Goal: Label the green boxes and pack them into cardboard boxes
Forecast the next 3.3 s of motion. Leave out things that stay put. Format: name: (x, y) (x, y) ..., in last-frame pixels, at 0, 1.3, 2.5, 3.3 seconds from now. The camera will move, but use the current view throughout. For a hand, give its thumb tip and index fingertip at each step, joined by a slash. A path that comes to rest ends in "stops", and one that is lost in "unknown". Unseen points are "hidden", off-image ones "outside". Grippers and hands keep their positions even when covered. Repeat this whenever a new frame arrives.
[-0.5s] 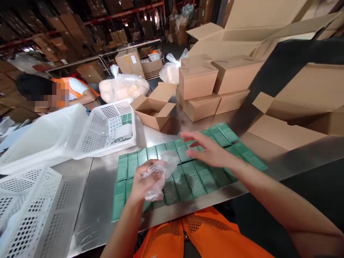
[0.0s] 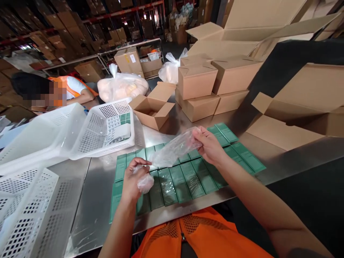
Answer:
crumpled clear plastic wrap: (164, 156) (158, 172) (175, 176) (159, 164)
left hand: (152, 166)/(144, 164) (156, 154)/(154, 157) (172, 174)/(157, 158) (164, 207)/(151, 167)
right hand: (193, 130)/(196, 136) (159, 187)/(166, 181) (169, 174)/(182, 182) (170, 171)/(178, 179)

